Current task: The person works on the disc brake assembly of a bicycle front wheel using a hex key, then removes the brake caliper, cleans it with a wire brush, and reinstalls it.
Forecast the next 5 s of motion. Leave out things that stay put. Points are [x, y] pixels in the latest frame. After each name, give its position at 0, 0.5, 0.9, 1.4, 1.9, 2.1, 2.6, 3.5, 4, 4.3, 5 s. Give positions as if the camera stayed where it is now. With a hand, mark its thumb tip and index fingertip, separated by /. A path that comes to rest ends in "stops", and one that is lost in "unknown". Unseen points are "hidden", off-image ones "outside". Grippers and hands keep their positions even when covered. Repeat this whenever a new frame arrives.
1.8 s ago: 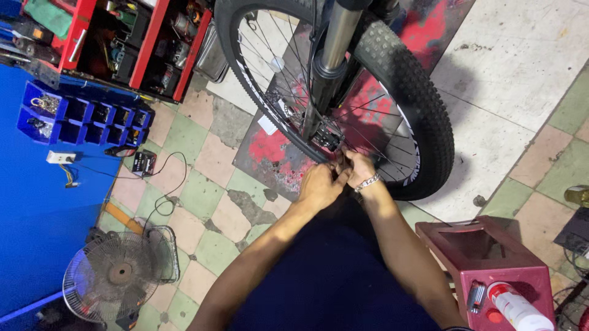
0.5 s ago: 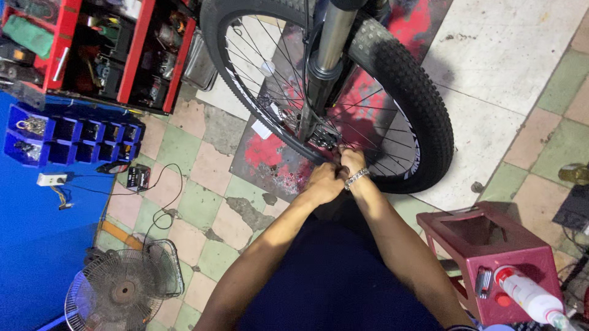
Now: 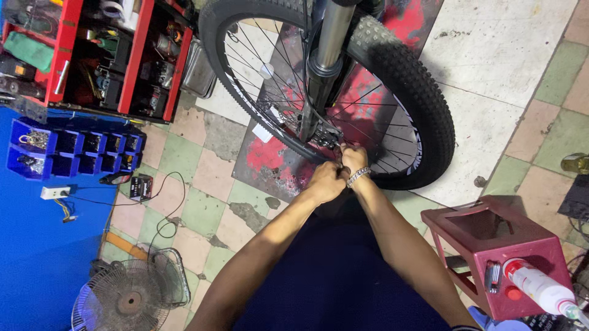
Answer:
silver L-shaped hex key: [341, 156] [338, 149] [340, 156] [328, 170] [329, 161] [342, 167] [353, 162] [348, 153] [347, 145] [344, 143] [355, 147]
left hand: [346, 173]/[343, 177] [320, 129]/[307, 120] [321, 132]/[309, 127] [322, 133]/[307, 121] [330, 174]/[334, 178] [340, 162]/[342, 162] [347, 149]/[349, 152] [352, 140]/[349, 146] [349, 135]/[344, 140] [347, 136]/[348, 135] [330, 169]/[347, 159]
right hand: [339, 135]/[335, 145] [336, 142]/[335, 145] [337, 150]/[334, 149] [338, 146]/[338, 146] [340, 150]/[336, 150] [362, 156]/[350, 161] [369, 163]/[360, 172] [359, 161]/[359, 160] [351, 153]/[354, 152] [355, 154]/[354, 150] [361, 155]/[364, 150]

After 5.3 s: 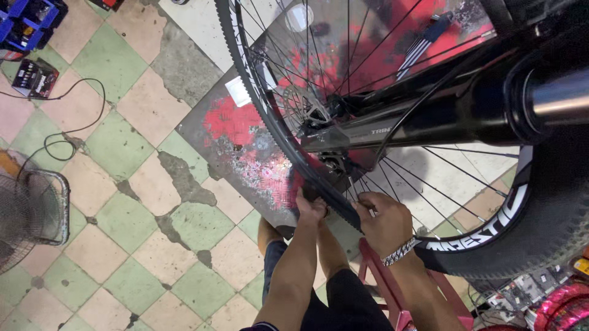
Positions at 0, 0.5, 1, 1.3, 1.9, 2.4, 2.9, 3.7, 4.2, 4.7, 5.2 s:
silver L-shaped hex key: [355, 193] [346, 179] [345, 172] [345, 174] [347, 175] [347, 173] [347, 174] [349, 182] [330, 246] [318, 249] [309, 192]
left hand: [296, 179]/[312, 175] [311, 190]/[314, 190] [349, 170]/[346, 172] [349, 167]/[349, 167] [350, 167]/[349, 165] [353, 171]/[352, 164] [351, 170]/[349, 167] [345, 158]/[349, 159] [284, 173]/[280, 173] [285, 168]/[273, 165] [305, 199]/[302, 208]
right hand: [357, 203]/[361, 197] [346, 190]/[350, 186] [346, 185]/[346, 182] [348, 186]/[352, 187] [346, 184]/[347, 181] [345, 188]/[349, 185] [344, 191]/[353, 187] [349, 197]/[356, 190] [333, 243]/[331, 235] [315, 222]/[321, 218] [325, 174]/[321, 173]

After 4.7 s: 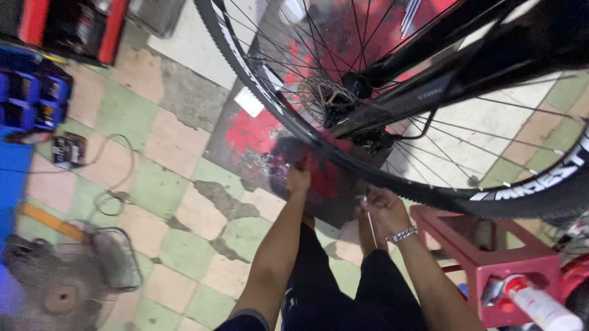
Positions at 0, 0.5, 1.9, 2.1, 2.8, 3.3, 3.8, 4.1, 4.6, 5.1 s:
silver L-shaped hex key: [371, 225] [345, 171] [334, 168] [331, 166] [328, 168] [329, 169] [332, 168] [337, 165] [344, 160] [352, 159]
left hand: [313, 156]/[299, 157] [343, 179]/[343, 189] [326, 187]/[320, 185] [322, 183]/[314, 181] [321, 183]/[309, 180] [323, 182]/[316, 185] [325, 183]/[318, 187] [333, 186]/[323, 177] [339, 169]/[335, 169] [355, 135]/[346, 125]
right hand: [360, 199]/[364, 194] [356, 147]/[351, 149] [348, 149]/[335, 147] [346, 149]/[334, 147] [345, 145]/[334, 146] [346, 142]/[335, 144] [347, 144]/[335, 146] [337, 153]/[336, 152] [338, 153]/[343, 152] [353, 145]/[361, 160]

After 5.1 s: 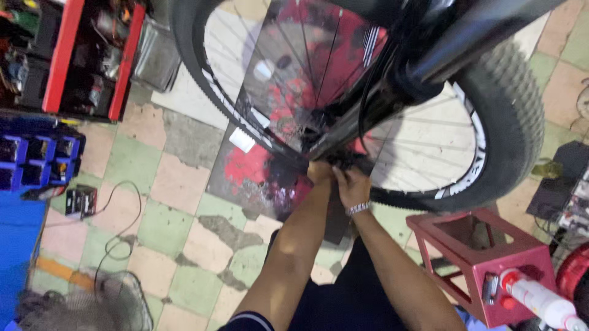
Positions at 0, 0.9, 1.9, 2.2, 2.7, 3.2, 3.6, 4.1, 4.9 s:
silver L-shaped hex key: [336, 179] [348, 177] [336, 165] [335, 164] [338, 166] [335, 164] [348, 177] [341, 170] [344, 196]
left hand: [336, 156]/[327, 148] [338, 157]/[336, 158] [337, 156]/[337, 156] [339, 156]/[333, 159] [341, 157]/[337, 159] [344, 157]/[337, 158] [341, 162]/[339, 159] [337, 163]/[332, 154] [325, 173]/[324, 170]
right hand: [334, 165]/[343, 177] [350, 167]/[346, 176] [342, 170]/[339, 165] [337, 173]/[343, 167] [339, 177]/[347, 173] [341, 176]/[349, 171] [346, 175]/[344, 172] [345, 174]/[345, 170] [355, 209]/[354, 206]

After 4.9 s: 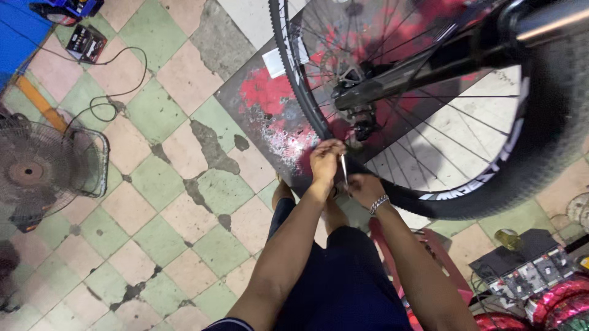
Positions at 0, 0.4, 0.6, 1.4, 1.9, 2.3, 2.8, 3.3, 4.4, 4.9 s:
silver L-shaped hex key: [344, 169] [314, 174] [310, 160] stops
black disc brake caliper: [362, 124] [362, 124] [362, 124] [379, 144] [322, 202] [217, 201] [108, 183] [62, 174] [169, 180] [175, 189]
left hand: [339, 140]/[339, 137] [301, 141]/[295, 141] [300, 140]/[297, 137] [283, 164]/[282, 167] [304, 196]/[308, 175] [237, 227]/[239, 190] [211, 219]/[198, 172] [196, 215]/[180, 160] [188, 152]/[212, 164] [193, 159]/[219, 166]
right hand: [346, 186]/[346, 183] [306, 180]/[309, 178] [300, 165]/[306, 162] [367, 138]/[372, 136] [338, 185]/[311, 183] [280, 189]/[251, 189] [268, 172]/[237, 158] [258, 158]/[221, 142] [270, 160]/[244, 165] [262, 170]/[248, 169]

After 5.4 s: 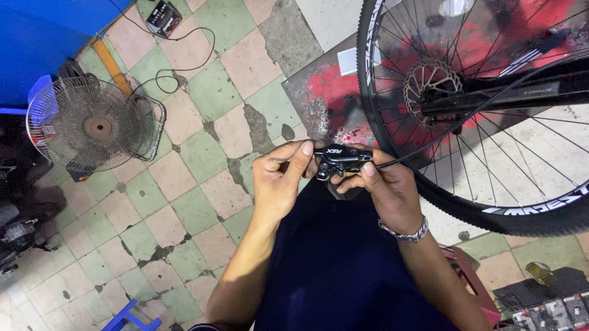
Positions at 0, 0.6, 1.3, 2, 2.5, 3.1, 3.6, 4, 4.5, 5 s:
black disc brake caliper: [340, 159] [341, 150] [429, 132] [416, 159] stops
hex key set in blue holder: [534, 53] [534, 53] [534, 53] [534, 53] [534, 53] [534, 53] [534, 53] [534, 53] [533, 123] outside
left hand: [308, 146]/[320, 145] [319, 141]/[325, 148] [313, 159]/[311, 161] [259, 119]/[285, 121] [303, 158]/[302, 166] [337, 224]/[336, 233] [511, 276]/[503, 265] [504, 90]/[482, 73] [505, 137]/[497, 128] outside/[581, 320]
right hand: [367, 164]/[348, 148] [367, 153]/[355, 147] [438, 139]/[432, 132] [315, 142]/[326, 135] [294, 193]/[303, 190] [346, 234]/[342, 229] [481, 295]/[486, 279] [506, 218]/[497, 212] [520, 179]/[519, 174] [575, 304]/[584, 283]

